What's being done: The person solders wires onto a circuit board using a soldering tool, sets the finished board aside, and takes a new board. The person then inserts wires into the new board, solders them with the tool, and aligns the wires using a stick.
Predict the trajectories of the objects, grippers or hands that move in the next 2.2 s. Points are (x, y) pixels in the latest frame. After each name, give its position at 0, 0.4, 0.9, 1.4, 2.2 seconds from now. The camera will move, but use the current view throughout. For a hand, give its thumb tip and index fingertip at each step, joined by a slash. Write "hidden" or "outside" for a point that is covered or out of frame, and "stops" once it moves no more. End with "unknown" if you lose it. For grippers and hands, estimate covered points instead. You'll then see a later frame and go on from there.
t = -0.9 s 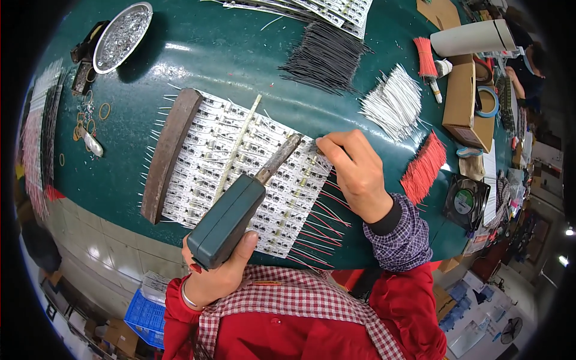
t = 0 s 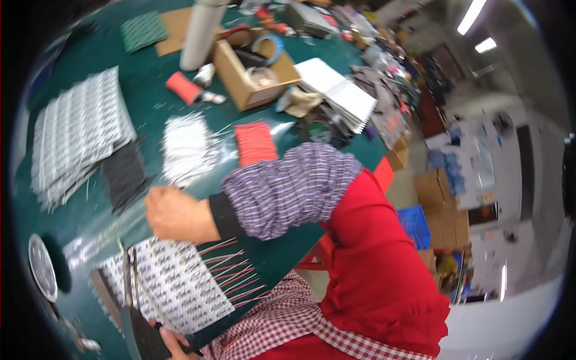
dark green soldering gun: (141, 331) (134, 327) (143, 329) (161, 325) (178, 312)
left hand: (162, 325)/(163, 328) (160, 323)/(155, 329) (167, 326)/(150, 319) (182, 324)/(167, 317) (195, 314)/(185, 309)
right hand: (171, 223)/(170, 214) (172, 218)/(169, 211) (178, 227)/(178, 217) (190, 221)/(171, 221) (190, 226)/(173, 227)

